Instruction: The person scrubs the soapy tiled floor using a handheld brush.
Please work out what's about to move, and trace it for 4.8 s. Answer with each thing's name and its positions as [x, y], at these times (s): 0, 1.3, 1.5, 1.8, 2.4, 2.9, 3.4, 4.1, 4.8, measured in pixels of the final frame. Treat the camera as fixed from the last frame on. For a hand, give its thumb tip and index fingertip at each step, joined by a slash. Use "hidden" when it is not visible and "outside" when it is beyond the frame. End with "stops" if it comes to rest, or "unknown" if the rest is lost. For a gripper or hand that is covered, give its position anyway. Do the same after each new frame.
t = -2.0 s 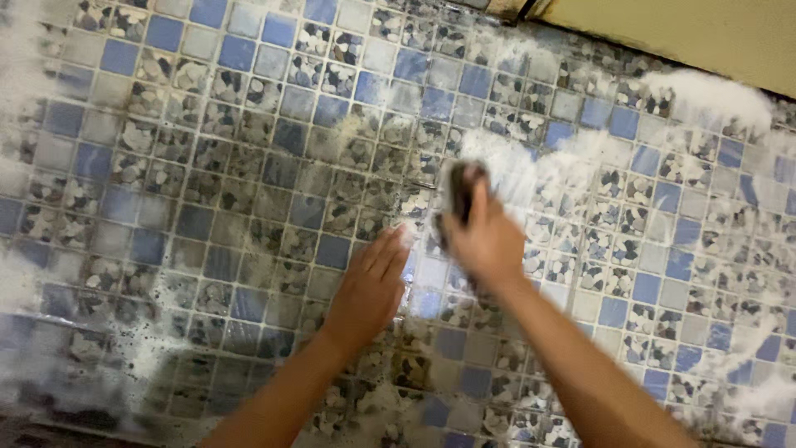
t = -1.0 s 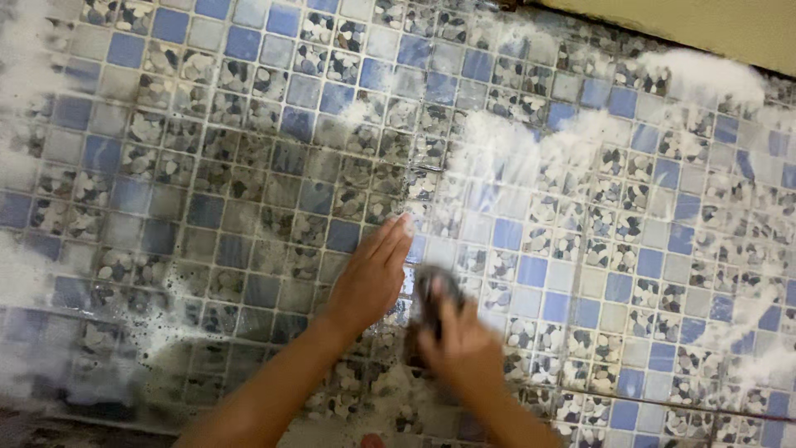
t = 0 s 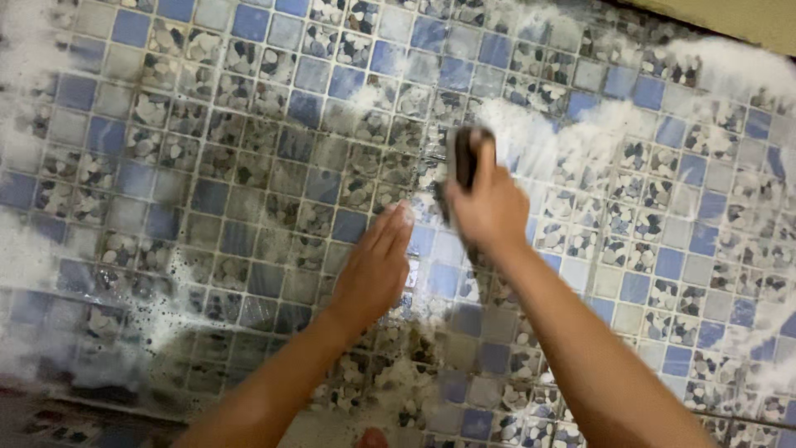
black scrub brush: [471, 162] [461, 158] [433, 261] [437, 246] [433, 277] [421, 337] [431, 257] [419, 307] [441, 304]
left hand: [400, 257]/[405, 219] [392, 260]/[398, 225] [387, 257]/[394, 226] [389, 260]/[396, 228] [387, 266]/[393, 234] [390, 264]/[394, 232] [390, 265]/[394, 234] stops
right hand: [443, 193]/[478, 152] [434, 189]/[464, 145] [419, 286]/[437, 240] [424, 269]/[450, 231] [423, 295]/[446, 267] [409, 346]/[420, 300] [423, 279]/[442, 236] [413, 319]/[429, 279] [429, 324]/[451, 291]

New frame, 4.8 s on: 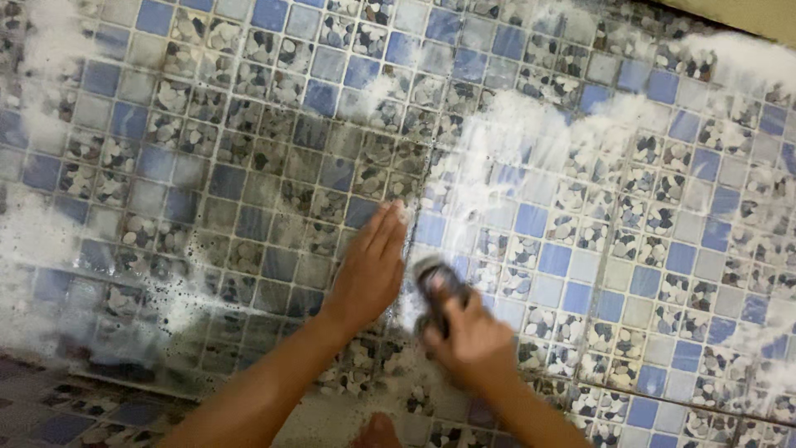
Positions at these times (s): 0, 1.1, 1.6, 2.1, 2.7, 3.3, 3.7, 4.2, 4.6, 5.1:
black scrub brush: [443, 294] [494, 279] [543, 296] [523, 297] [493, 295] [492, 310] [434, 296] [503, 304] [525, 308] [446, 311]
left hand: [397, 257]/[400, 220] [395, 253]/[410, 224] [393, 268]/[410, 240] [389, 268]/[403, 231] [394, 276]/[411, 240] [396, 268]/[420, 237] [405, 272]/[422, 244] [412, 272]/[429, 246] [406, 260]/[429, 245] [411, 257]/[432, 241]
right hand: [431, 314]/[454, 281] [479, 301]/[508, 278] [513, 315]/[551, 303] [497, 316]/[532, 301] [481, 327]/[483, 292] [501, 344]/[470, 312] [441, 332]/[418, 295] [502, 342]/[487, 300] [515, 345]/[511, 297] [465, 349]/[438, 318]

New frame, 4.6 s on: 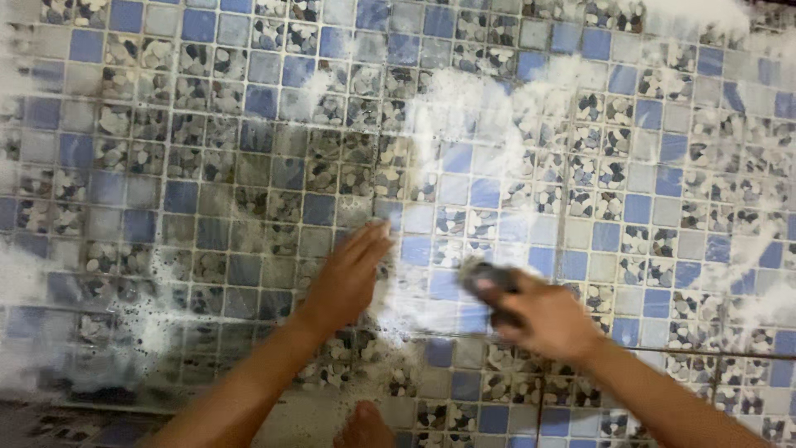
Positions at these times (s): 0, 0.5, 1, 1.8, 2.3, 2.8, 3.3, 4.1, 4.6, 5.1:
black scrub brush: [494, 289] [416, 302] [388, 311] [428, 295] [388, 295] [452, 289] [518, 293] [427, 266] [508, 263] [513, 261]
left hand: [367, 258]/[388, 239] [372, 254]/[390, 235] [374, 252]/[388, 229] [365, 251]/[380, 226] [360, 240]/[374, 215] [367, 244]/[383, 219] [368, 248]/[384, 224] [363, 249]/[379, 220] [363, 246]/[378, 220] [360, 243]/[374, 217]
right hand: [487, 327]/[480, 280] [438, 338]/[408, 310] [405, 340]/[380, 320] [432, 330]/[422, 304] [410, 331]/[382, 299] [459, 324]/[444, 301] [504, 328]/[480, 284] [434, 300]/[408, 267] [503, 299]/[472, 259] [504, 292]/[475, 256]

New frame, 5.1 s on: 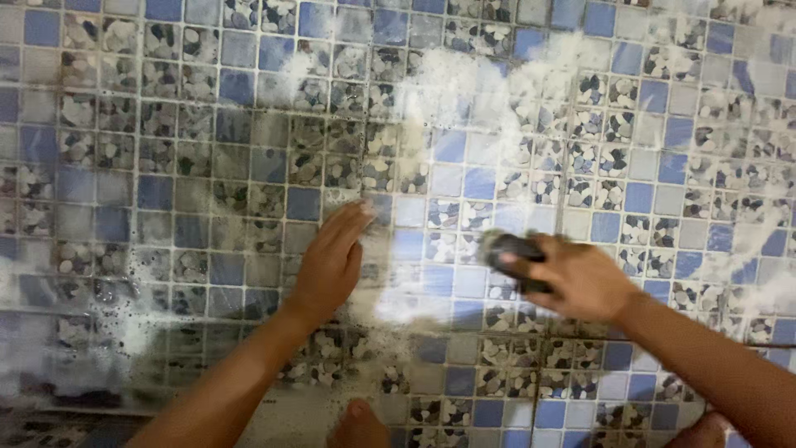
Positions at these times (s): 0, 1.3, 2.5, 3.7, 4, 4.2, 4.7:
black scrub brush: [517, 259] [542, 238] [500, 233] [431, 203] [506, 207] [382, 203] [462, 205]
left hand: [358, 240]/[372, 214] [361, 237]/[373, 203] [353, 244]/[359, 196] [353, 247]/[350, 192] [359, 245]/[357, 191] [359, 246]/[351, 188] [380, 245]/[382, 189]
right hand: [508, 291]/[477, 253] [528, 269]/[488, 234] [496, 270]/[468, 231] [449, 241]/[420, 206] [507, 246]/[480, 211] [409, 234]/[374, 208] [478, 243]/[454, 220]

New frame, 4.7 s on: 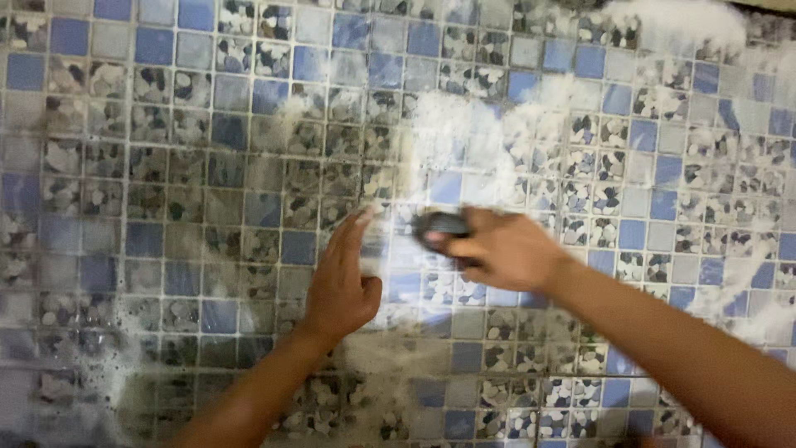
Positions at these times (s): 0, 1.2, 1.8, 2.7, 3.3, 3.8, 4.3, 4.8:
black scrub brush: [445, 231] [540, 241] [509, 240] [514, 206] [559, 205] [435, 185] [396, 195] [526, 198]
left hand: [365, 273]/[367, 218] [377, 264]/[363, 200] [376, 261]/[365, 198] [369, 265]/[358, 202] [369, 252]/[371, 189] [372, 234]/[355, 168] [378, 235]/[363, 163] [376, 234]/[368, 167]
right hand: [461, 268]/[438, 247] [522, 270]/[493, 244] [506, 276]/[479, 250] [503, 241]/[493, 214] [544, 234]/[527, 194] [434, 220]/[419, 203] [420, 229]/[396, 215] [524, 235]/[512, 218]

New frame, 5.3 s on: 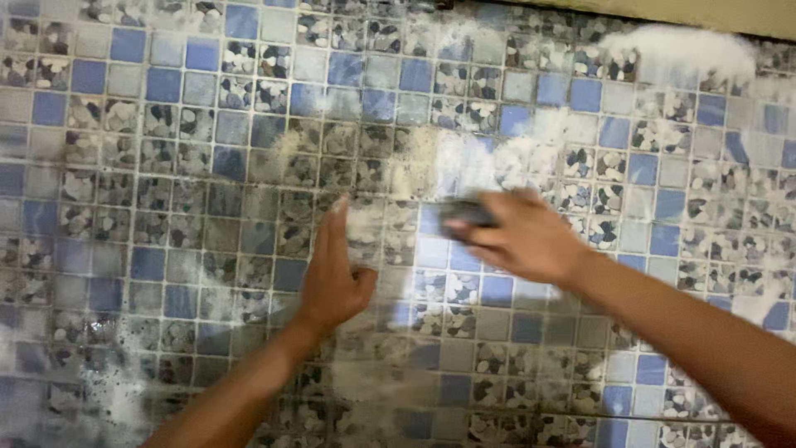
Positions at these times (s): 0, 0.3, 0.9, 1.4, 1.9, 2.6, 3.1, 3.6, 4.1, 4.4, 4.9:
black scrub brush: [469, 220] [454, 227] [556, 202] [396, 273] [420, 171] [392, 220] [386, 169] [395, 263] [389, 343] [415, 238] [458, 187]
left hand: [357, 264]/[341, 200] [362, 271]/[346, 204] [364, 274]/[354, 209] [351, 261]/[338, 205] [350, 256]/[357, 218] [324, 281]/[324, 247] [321, 297]/[322, 262] [328, 317]/[333, 284] [330, 328]/[336, 293] [337, 333]/[343, 301] [358, 322]/[368, 290]
right hand: [468, 251]/[455, 228] [451, 259]/[445, 238] [520, 221]/[520, 192] [393, 307]/[371, 268] [416, 194]/[412, 156] [389, 248]/[388, 218] [378, 205]/[375, 178] [384, 277]/[388, 265] [392, 363]/[376, 343] [406, 260]/[408, 229] [443, 215]/[447, 179]

